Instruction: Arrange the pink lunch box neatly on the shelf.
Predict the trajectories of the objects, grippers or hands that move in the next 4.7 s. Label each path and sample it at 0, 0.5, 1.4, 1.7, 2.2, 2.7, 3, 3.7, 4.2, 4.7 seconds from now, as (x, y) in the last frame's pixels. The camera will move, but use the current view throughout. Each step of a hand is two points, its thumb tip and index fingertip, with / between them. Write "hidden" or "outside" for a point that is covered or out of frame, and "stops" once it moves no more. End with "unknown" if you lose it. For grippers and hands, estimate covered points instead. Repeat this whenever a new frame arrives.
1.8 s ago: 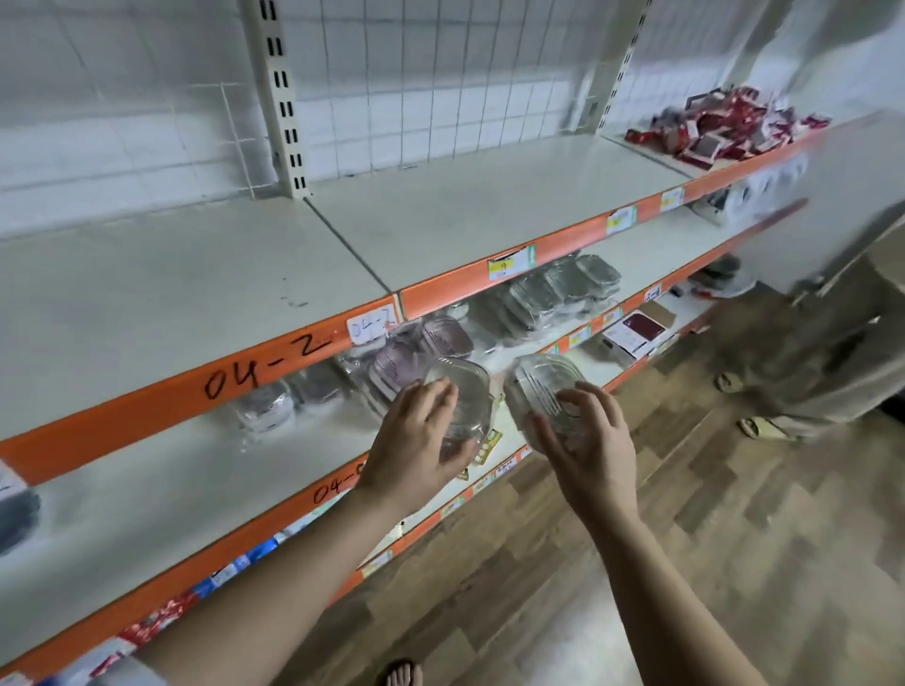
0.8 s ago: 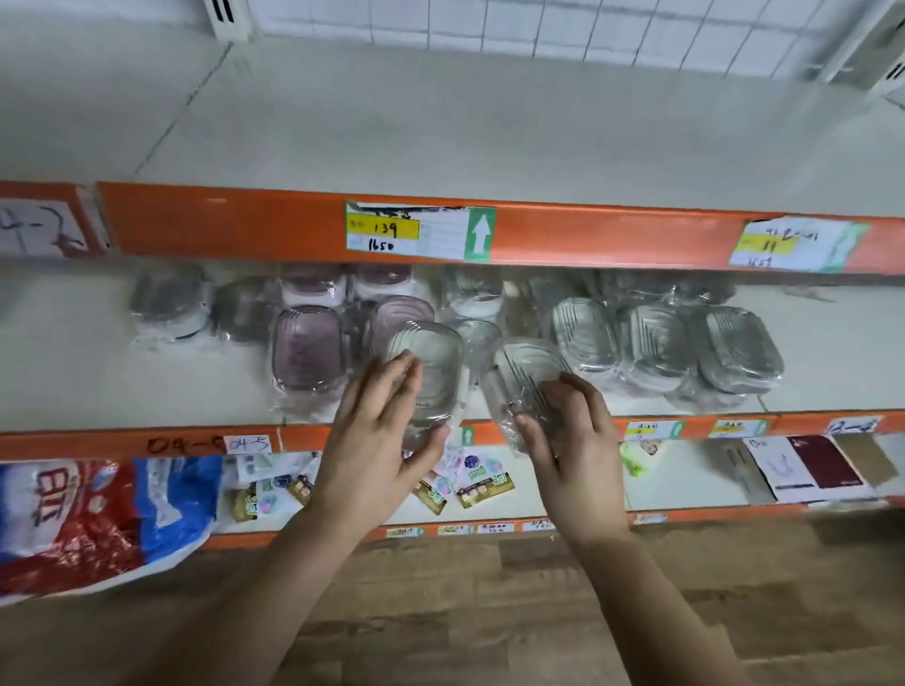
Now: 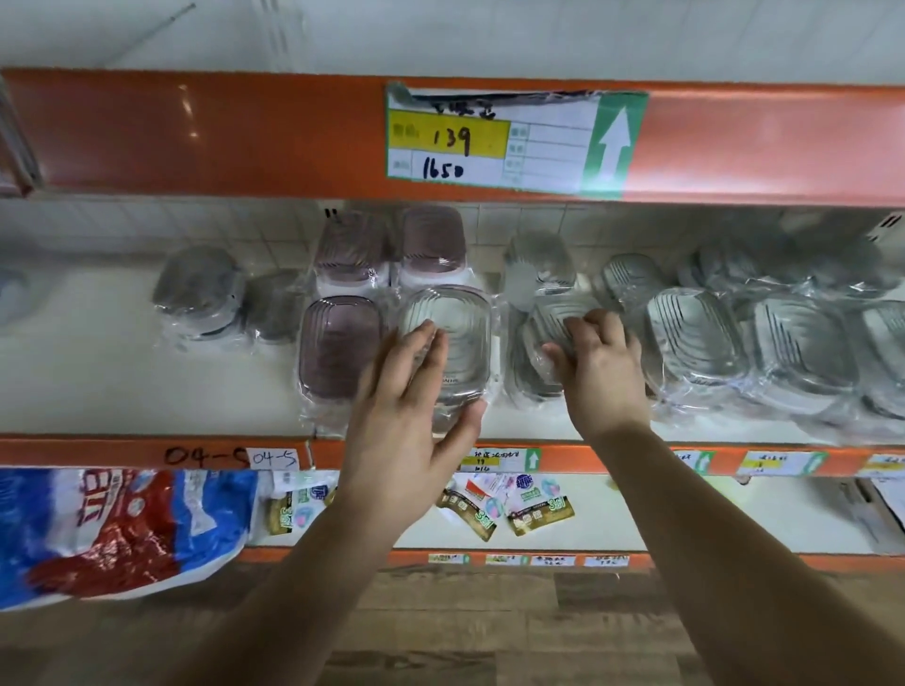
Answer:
transparent lunch box with ribbed lid: (447, 345) (532, 354) (590, 328) (590, 328) (590, 328) hidden hidden hidden hidden hidden
transparent lunch box with ribbed lid: (563, 334) (600, 348) hidden hidden hidden hidden hidden hidden hidden hidden
left hand: (474, 397)/(435, 336) (566, 403)/(515, 343) (634, 428)/(601, 395) (573, 536)/(541, 514) unknown
right hand: (552, 342)/(570, 334) (621, 413)/(617, 396) (730, 486)/(718, 466) (782, 570)/(755, 521) outside unknown

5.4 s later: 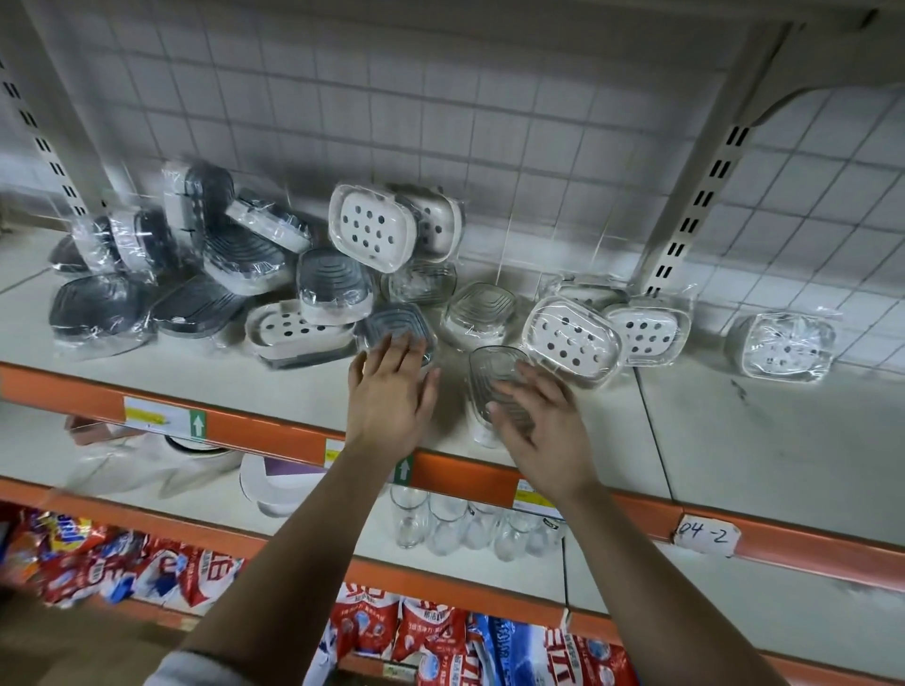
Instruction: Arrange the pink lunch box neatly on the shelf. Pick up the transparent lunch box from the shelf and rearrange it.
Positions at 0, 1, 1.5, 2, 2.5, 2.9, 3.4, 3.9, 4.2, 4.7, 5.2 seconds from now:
transparent lunch box with ribbed lid: (499, 392) (701, 498) outside outside (776, 663) outside outside outside outside outside outside
blue-gray lidded lunch box: (397, 337) (566, 442) (796, 676) (656, 617) (632, 562) (632, 571) stops
left hand: (432, 367)/(419, 339) (599, 479)/(578, 457) outside (688, 658)/(670, 624) (669, 595)/(641, 572) (802, 667)/(766, 633) outside outside outside outside outside
right hand: (491, 406)/(495, 381) (692, 542)/(709, 487) outside outside/(821, 681) outside/(771, 650) outside outside outside outside outside outside

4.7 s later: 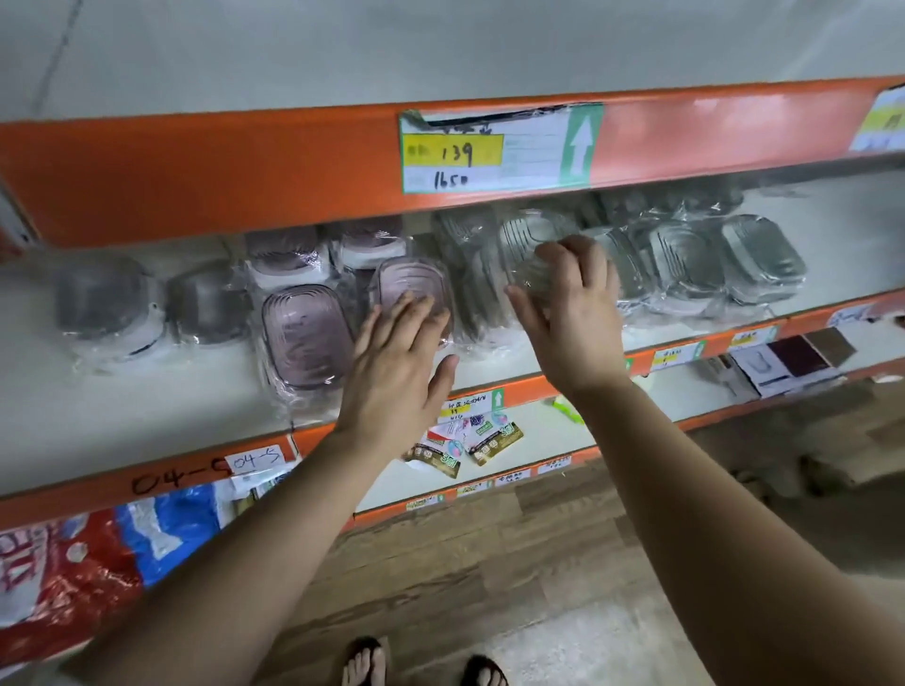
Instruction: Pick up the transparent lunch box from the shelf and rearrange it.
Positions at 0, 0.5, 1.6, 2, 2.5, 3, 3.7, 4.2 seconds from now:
right hand: (515, 287)/(544, 259) (538, 317)/(547, 281) unknown

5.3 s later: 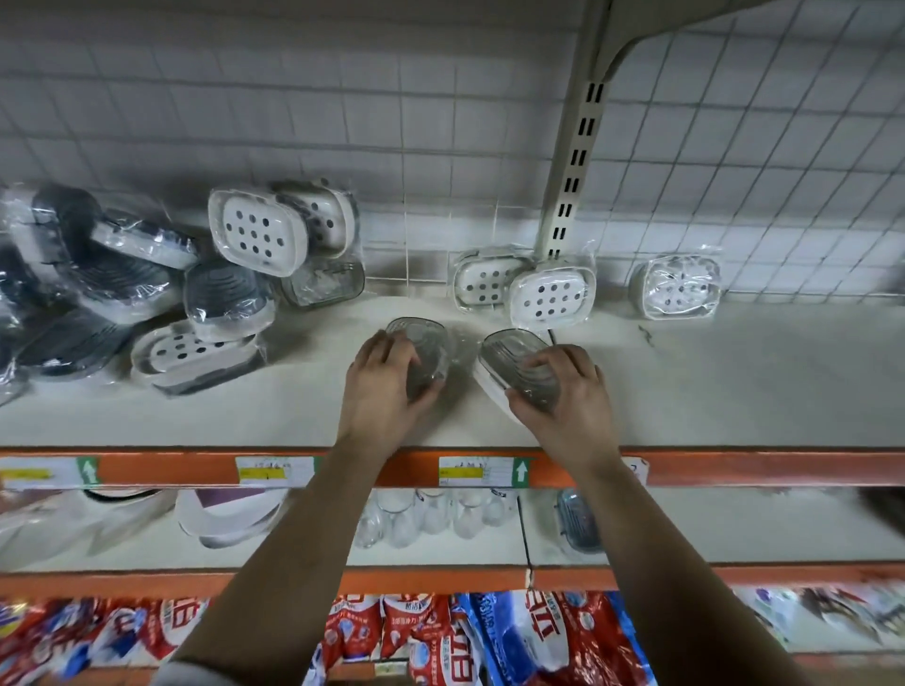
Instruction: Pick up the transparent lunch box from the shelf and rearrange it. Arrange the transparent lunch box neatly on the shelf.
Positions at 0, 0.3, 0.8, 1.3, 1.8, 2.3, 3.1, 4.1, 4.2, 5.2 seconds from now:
transparent lunch box with ribbed lid: (420, 355) (565, 401) outside outside outside outside outside outside stops
transparent lunch box with ribbed lid: (518, 372) (701, 430) outside outside outside outside outside outside outside outside
left hand: (440, 379)/(413, 358) (601, 441)/(564, 401) outside outside outside outside outside outside outside outside
right hand: (512, 393)/(528, 365) (691, 461)/(715, 429) outside outside outside outside outside outside outside outside

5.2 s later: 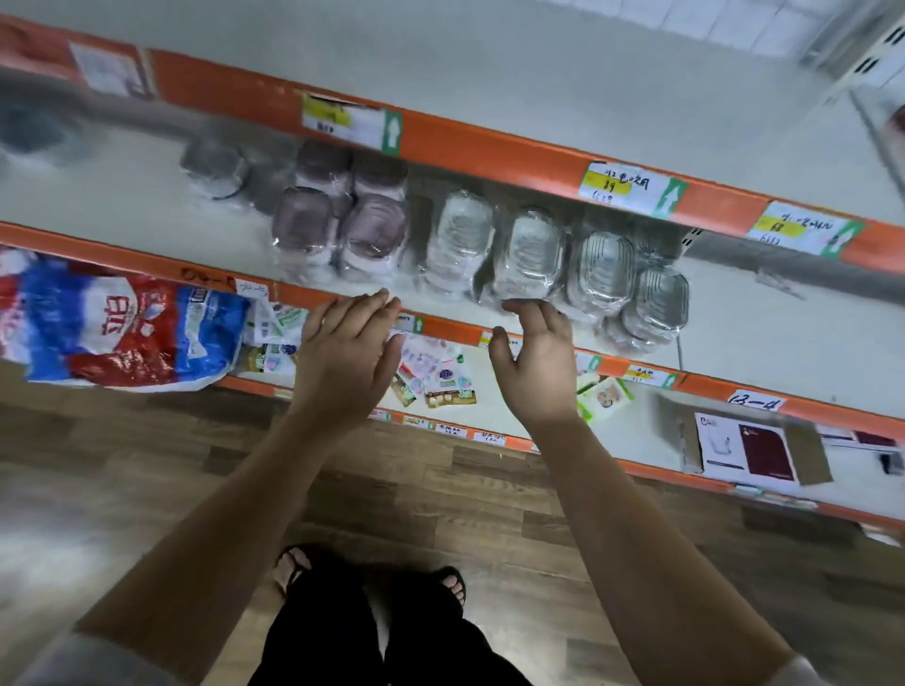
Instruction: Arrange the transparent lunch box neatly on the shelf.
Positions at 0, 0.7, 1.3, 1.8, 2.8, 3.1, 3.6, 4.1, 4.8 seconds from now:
left hand: (391, 330)/(388, 301) outside outside outside outside outside outside outside outside
right hand: (501, 332)/(504, 308) outside outside outside outside outside outside outside outside

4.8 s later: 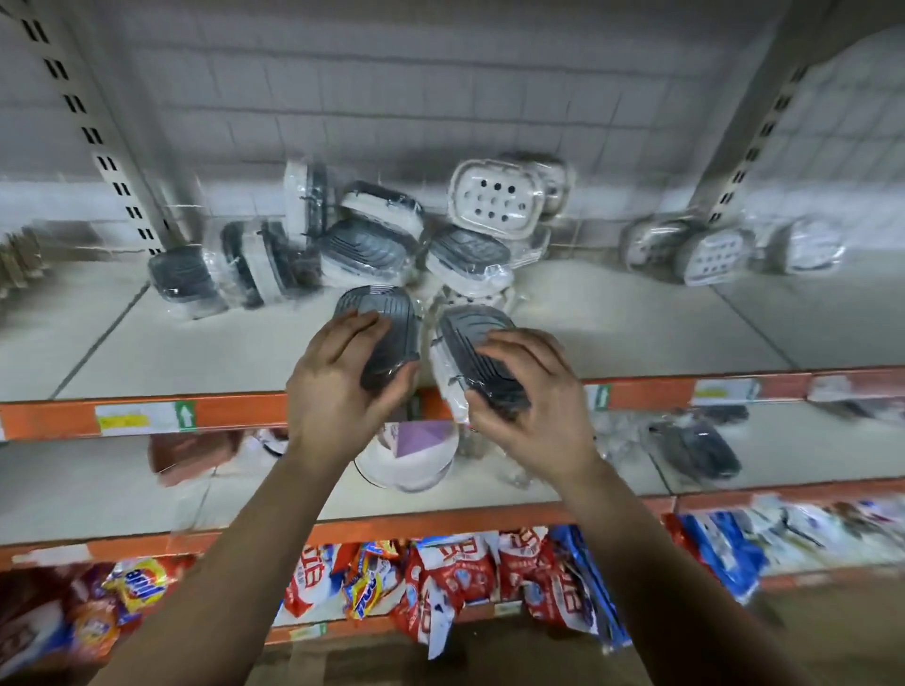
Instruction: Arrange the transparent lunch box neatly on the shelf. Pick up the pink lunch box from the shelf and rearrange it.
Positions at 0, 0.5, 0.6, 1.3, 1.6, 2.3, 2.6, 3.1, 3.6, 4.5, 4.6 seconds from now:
blue-gray lidded lunch box: (378, 334) (713, 483) (757, 501) (820, 486) (800, 483) (747, 463) (738, 444) (730, 448) (730, 448) hidden hidden
blue-gray lidded lunch box: (478, 359) (888, 519) outside outside outside (788, 448) (785, 442) (833, 449) (833, 449) hidden hidden
left hand: (408, 361)/(383, 325) (761, 531)/(716, 471) (807, 555)/(757, 492) (874, 514)/(810, 479) (854, 503)/(792, 478) (788, 473)/(747, 457) (774, 459)/(741, 442) (800, 478)/(767, 468) (842, 501)/(809, 493) (396, 407)/(375, 388) (351, 387)/(333, 371)
right hand: (472, 385)/(482, 349) (875, 551)/(876, 508) outside outside (891, 512)/(894, 491) (773, 462)/(765, 447) (775, 463)/(765, 454) (827, 494)/(814, 477) (888, 474)/(877, 462) (521, 370)/(519, 354) (472, 349)/(470, 333)

